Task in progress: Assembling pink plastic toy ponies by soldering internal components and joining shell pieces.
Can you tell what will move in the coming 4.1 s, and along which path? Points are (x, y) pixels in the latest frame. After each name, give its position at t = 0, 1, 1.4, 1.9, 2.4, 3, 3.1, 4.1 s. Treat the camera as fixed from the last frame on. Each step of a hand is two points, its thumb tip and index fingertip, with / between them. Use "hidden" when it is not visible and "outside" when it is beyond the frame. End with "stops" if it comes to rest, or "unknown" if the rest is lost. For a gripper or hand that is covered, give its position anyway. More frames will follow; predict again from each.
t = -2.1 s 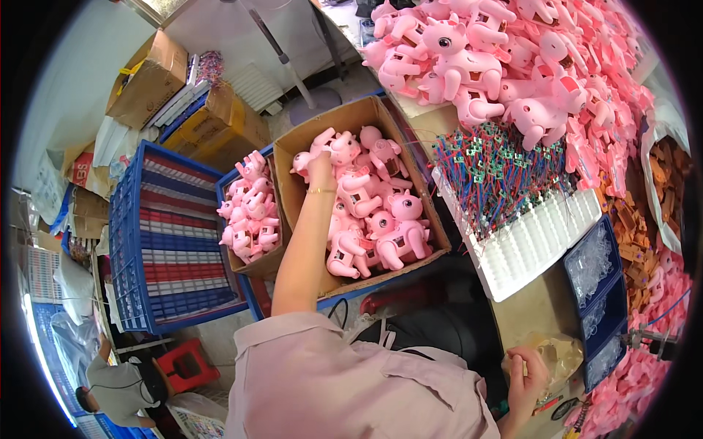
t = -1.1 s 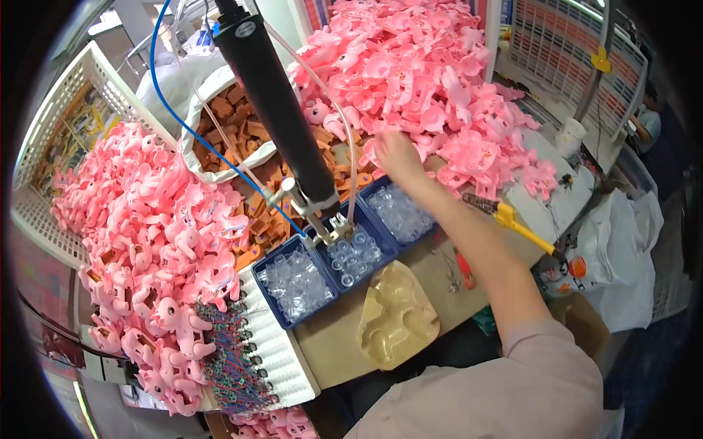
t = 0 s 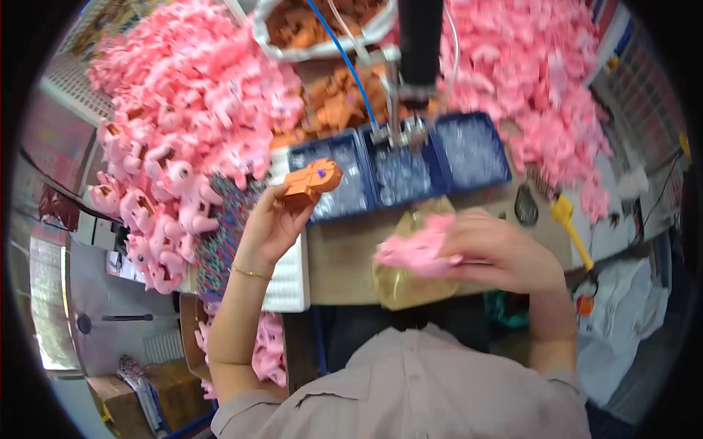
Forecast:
orange gearbox with purple axle: (310, 182) (370, 253) (398, 267) (410, 254) (421, 273) (430, 258) stops
pink pony shell half: (248, 156) (248, 156) (248, 156) (248, 156) (248, 156) (248, 156) (248, 156) (238, 134)
left hand: (281, 185)/(302, 176) (351, 250)/(358, 251) (394, 244)/(402, 255) (406, 256)/(405, 244) (412, 293)/(417, 260) (430, 279)/(418, 249) (423, 279)/(412, 250) (244, 143)/(236, 137)
right hand: (454, 277)/(445, 256) (427, 288)/(419, 260) (430, 279)/(426, 266) (426, 266)/(438, 222) (441, 284)/(437, 236) (454, 255)/(446, 226) (453, 254)/(448, 224) (477, 236)/(468, 235)

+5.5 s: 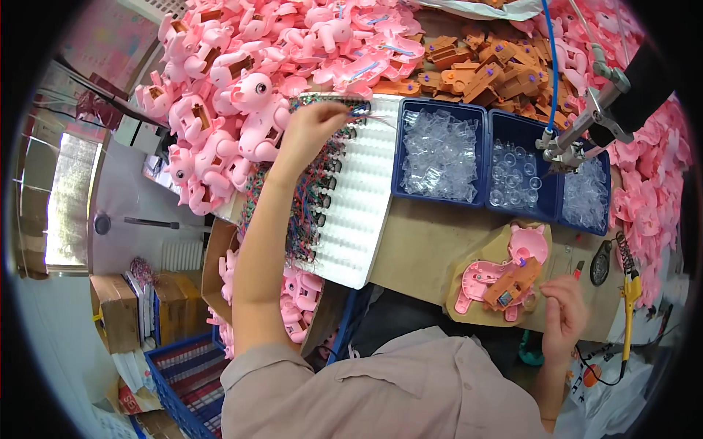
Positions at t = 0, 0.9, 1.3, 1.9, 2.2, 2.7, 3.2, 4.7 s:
wire harness with circuit board, speaker and LEDs: (349, 110) (461, 264) (488, 283) (468, 316) (475, 282) (476, 274) (478, 317) (456, 274)
yellow soldering gun: (632, 288) (632, 288) (632, 288) (632, 288) (632, 288) (632, 288) (632, 288) (592, 332)
left hand: (344, 115)/(343, 113) (452, 281)/(454, 242) (482, 294)/(486, 265) (456, 315)/(456, 303) (464, 274)/(468, 266) (466, 261)/(473, 263) (471, 312)/(470, 311) (477, 308)/(482, 303)
right hand: (549, 297)/(544, 294) (499, 287)/(493, 285) (506, 287)/(506, 276) (500, 315)/(501, 295) (492, 298)/(493, 277) (483, 297)/(494, 281) (507, 299)/(497, 300) (596, 360)/(615, 329)

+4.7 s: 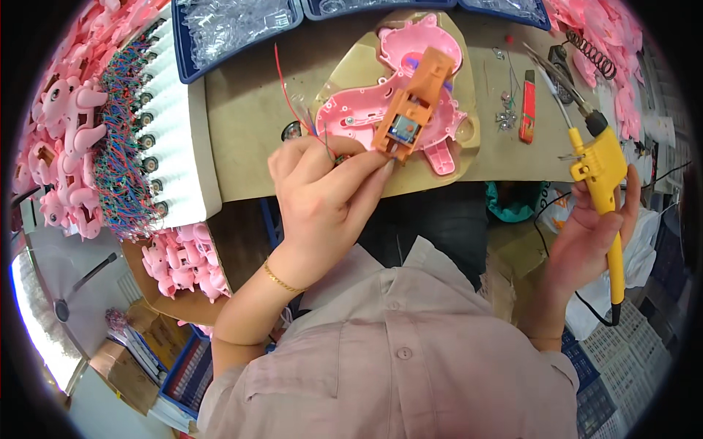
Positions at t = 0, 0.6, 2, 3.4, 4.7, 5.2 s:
wire harness with circuit board, speaker and LEDs: (313, 134) (313, 134) (312, 127) (323, 111) (318, 133) (358, 167)
yellow soldering gun: (601, 165) (549, 233) (498, 249) (500, 218) (585, 196) (558, 212)
left hand: (378, 171)/(379, 160) (377, 166)/(372, 164) (379, 160)/(373, 158) (382, 153)/(372, 153) (377, 171)/(384, 160) (392, 158)/(389, 154)
right hand: (618, 215)/(623, 162) (533, 304)/(599, 240) (511, 296)/(521, 234) (510, 283)/(534, 211) (567, 272)/(603, 214) (543, 299)/(600, 232)

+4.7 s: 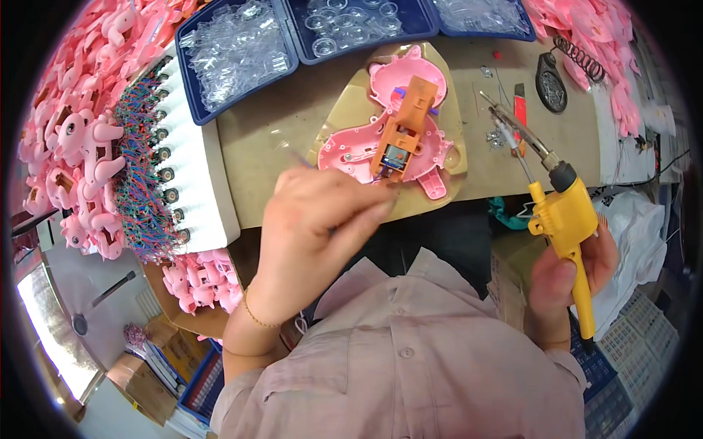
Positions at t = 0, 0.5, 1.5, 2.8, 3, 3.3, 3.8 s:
orange gearbox with purple axle: (403, 130) (403, 130) (403, 130) (384, 151) (376, 142) stops
wire harness with circuit board, speaker and LEDs: (319, 173) (357, 200) (354, 200) (343, 202) (349, 210) (360, 194) (363, 186)
yellow soldering gun: (565, 214) (529, 243) (501, 252) (593, 195) (576, 177) (545, 217) (511, 223)
left hand: (372, 204)/(377, 193) (386, 189)/(383, 186) (384, 191)/(379, 190) (366, 139)/(362, 129) (361, 171)/(361, 157) (394, 172)/(388, 169) (396, 165)/(384, 170)
right hand: (555, 284)/(594, 224) (532, 310)/(584, 246) (536, 284)/(509, 222) (606, 232)/(611, 198) (596, 222)/(600, 178) (551, 287)/(584, 215) (516, 279)/(550, 210)

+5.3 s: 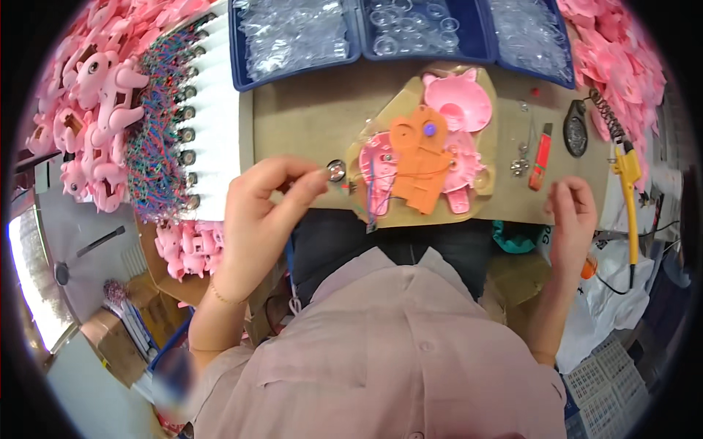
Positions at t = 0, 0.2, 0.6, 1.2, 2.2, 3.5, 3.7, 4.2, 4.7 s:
orange gearbox with purple axle: (420, 158) (404, 170) (447, 66) hidden (419, 201) (429, 174) (424, 198) (403, 213) (403, 213)
wire harness with circuit board, speaker and LEDs: (370, 184) (354, 194) (330, 91) (363, 177) (362, 170) (404, 112) (368, 108) (397, 98) (405, 123)
left hand: (320, 180)/(319, 173) (348, 198)/(348, 183) (304, 80)/(316, 76) (364, 189)/(344, 163) (348, 200)/(357, 169) (399, 129)/(390, 117) (381, 110)/(380, 111) (407, 117)/(399, 112) (415, 127)/(416, 114)
right hand: (561, 187)/(561, 178) (432, 141)/(428, 125) (512, 72)/(506, 55) (398, 191)/(389, 173) (369, 154)/(368, 134) (457, 144)/(460, 132) (462, 207)/(476, 199) (412, 63)/(402, 52) (445, 152)/(439, 138)

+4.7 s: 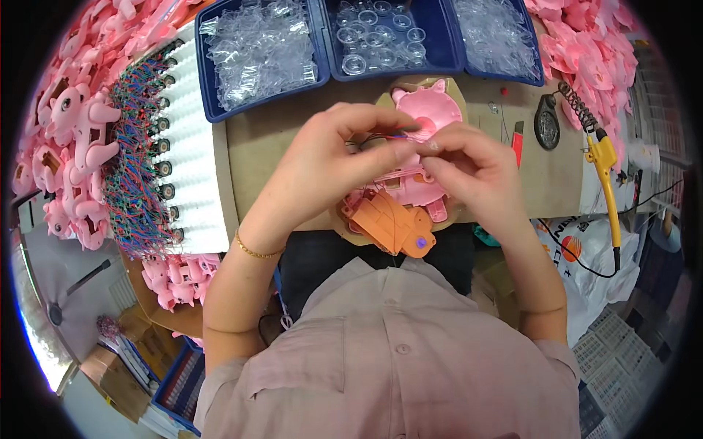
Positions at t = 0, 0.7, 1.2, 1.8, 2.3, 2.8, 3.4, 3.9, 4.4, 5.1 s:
orange gearbox with purple axle: (393, 224) (393, 224) (393, 224) (393, 224) (391, 229) (404, 210) (403, 183) (399, 185) (409, 177) (400, 181)
wire harness with circuit board, speaker and LEDs: (390, 138) (392, 132) (395, 146) (397, 135) (383, 122) (365, 132) (356, 135) stops
left hand: (401, 143)/(400, 129) (381, 142)/(382, 100) (384, 144)/(381, 132) (386, 147)/(384, 131) (381, 126)/(368, 116) (366, 114)/(364, 115) (346, 225)/(359, 200) (347, 230)/(358, 198) (390, 201)/(404, 157) (332, 169)/(324, 159)
right hand: (430, 164)/(424, 151) (456, 187)/(451, 177) (403, 181)/(403, 169) (408, 173)/(405, 163) (397, 261)/(415, 207) (426, 241)/(409, 178) (435, 204)/(396, 154) (427, 212)/(403, 154) (440, 203)/(444, 155) (428, 143)/(420, 129)

